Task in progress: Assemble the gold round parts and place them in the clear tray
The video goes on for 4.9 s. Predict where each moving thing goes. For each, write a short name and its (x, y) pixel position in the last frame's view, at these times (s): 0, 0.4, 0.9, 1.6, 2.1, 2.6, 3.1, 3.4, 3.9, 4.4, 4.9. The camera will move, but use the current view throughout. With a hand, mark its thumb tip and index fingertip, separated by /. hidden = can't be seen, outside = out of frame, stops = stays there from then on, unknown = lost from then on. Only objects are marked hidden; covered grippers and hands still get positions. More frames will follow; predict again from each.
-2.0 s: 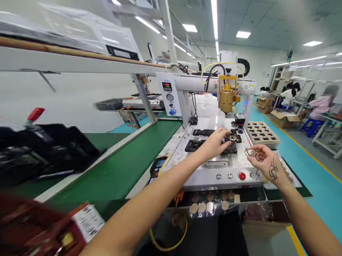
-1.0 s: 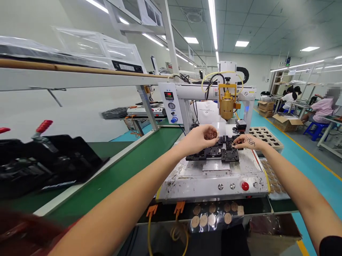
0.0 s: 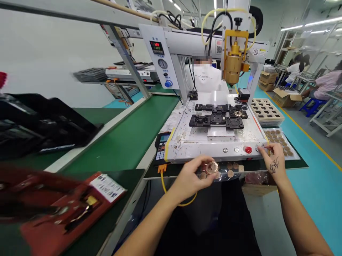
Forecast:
gold round case: (212, 168) (224, 179) (224, 178) (227, 178) (223, 183) (213, 189) (211, 192) (212, 193) (215, 194) stops
gold round disc: hidden hidden (231, 173) (240, 178) (238, 179) (233, 188) (231, 191) (225, 190) (219, 194) stops
left hand: (212, 176)/(212, 165) (226, 187)/(228, 179) (226, 186)/(228, 178) (230, 184)/(229, 176) (229, 192)/(223, 179) (210, 189)/(216, 178) (208, 191)/(215, 180) (209, 192)/(215, 181) (209, 193)/(218, 181) (210, 194)/(218, 182) (213, 196)/(220, 182)
right hand: (262, 149)/(267, 150) (232, 175)/(230, 172) (235, 177)/(231, 175) (244, 184)/(241, 184) (238, 180)/(239, 179) (234, 184)/(236, 189) (232, 186)/(236, 194) (227, 186)/(230, 192) (221, 191)/(225, 197) stops

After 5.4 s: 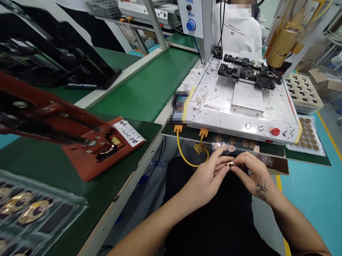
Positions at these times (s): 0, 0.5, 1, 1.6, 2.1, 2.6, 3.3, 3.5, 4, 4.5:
gold round case: (231, 164) (226, 163) (211, 159) (152, 137) (110, 139) (106, 144) (98, 152) stops
gold round case: (108, 150) (108, 150) (108, 150) (108, 150) (96, 149) (59, 166) outside hidden outside outside
gold round disc: (231, 164) (226, 163) (205, 165) (70, 164) (56, 152) (62, 156) outside hidden hidden hidden
left hand: (229, 166)/(228, 146) (227, 167)/(226, 165) (201, 159)/(201, 153) unknown
right hand: (234, 167)/(233, 167) (228, 163)/(227, 163) (217, 166)/(209, 152) (154, 147)/(147, 132) (116, 147)/(112, 139) (107, 151)/(108, 144) unknown

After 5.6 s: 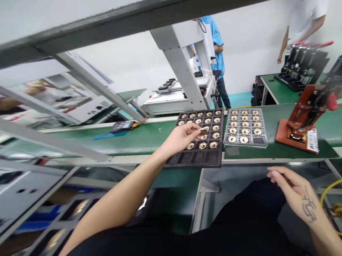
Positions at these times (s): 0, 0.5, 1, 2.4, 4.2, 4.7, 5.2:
gold round case: (203, 132) (168, 148) (169, 147) (169, 147) hidden hidden hidden
left hand: (202, 131)/(200, 131) (168, 152)/(168, 153) (201, 142)/(203, 142) (246, 139)/(242, 137) unknown
right hand: (272, 174)/(267, 170) (276, 178)/(273, 174) (286, 187)/(281, 183) (333, 235)/(319, 224) unknown

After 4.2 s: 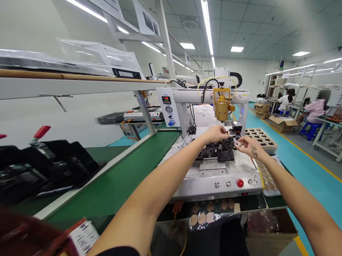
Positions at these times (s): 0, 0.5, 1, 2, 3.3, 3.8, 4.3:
gold round case: hidden (193, 146) (184, 189) (203, 227) (194, 237) (194, 241) (197, 242)
gold round case: (238, 144) (228, 143) (222, 142) stops
gold round disc: hidden hidden hidden (211, 227) (209, 234) (190, 241) (193, 243)
right hand: (237, 147)/(238, 143) (229, 146)/(228, 146) (247, 162)/(250, 161) (219, 236)/(215, 238) (217, 229)/(222, 240) (203, 238)/(209, 246) (205, 239)/(210, 247)

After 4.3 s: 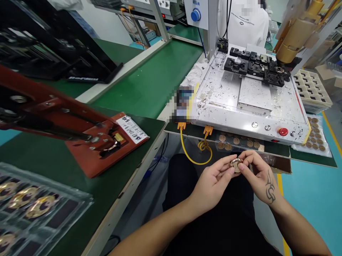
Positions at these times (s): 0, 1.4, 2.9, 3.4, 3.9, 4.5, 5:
gold round case: (111, 148) (111, 148) (49, 165) hidden hidden outside outside
gold round case: (236, 166) (199, 166) (113, 138) (107, 146) stops
gold round disc: (236, 167) (174, 194) (58, 152) (1, 181) hidden hidden hidden
left hand: (234, 169)/(238, 156) (198, 169)/(200, 166) (60, 169)/(65, 162) unknown
right hand: (240, 164)/(243, 170) (206, 174)/(193, 159) (109, 145)/(108, 139) unknown

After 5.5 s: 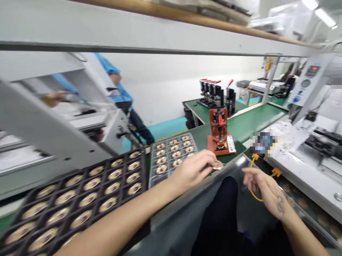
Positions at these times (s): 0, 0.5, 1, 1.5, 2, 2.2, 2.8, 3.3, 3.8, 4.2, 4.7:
gold round case: hidden outside outside outside outside outside (322, 186) (291, 200) (292, 198) (300, 202) (309, 204)
gold round case: (217, 166) (304, 176) outside outside outside outside outside stops
gold round disc: hidden hidden hidden hidden hidden hidden hidden hidden (292, 209) (332, 230) (329, 225)
left hand: (210, 165)/(213, 167) (294, 178)/(304, 180) outside outside outside outside (303, 193)/(306, 184) (283, 208)/(290, 202) (285, 208)/(289, 202) (294, 209)/(296, 203) (304, 215)/(302, 203)
right hand: (254, 178)/(243, 171) (291, 183)/(292, 171) outside outside outside outside outside (294, 201)/(294, 197) (292, 215)/(285, 211) (336, 229)/(330, 225) (333, 223)/(331, 230)

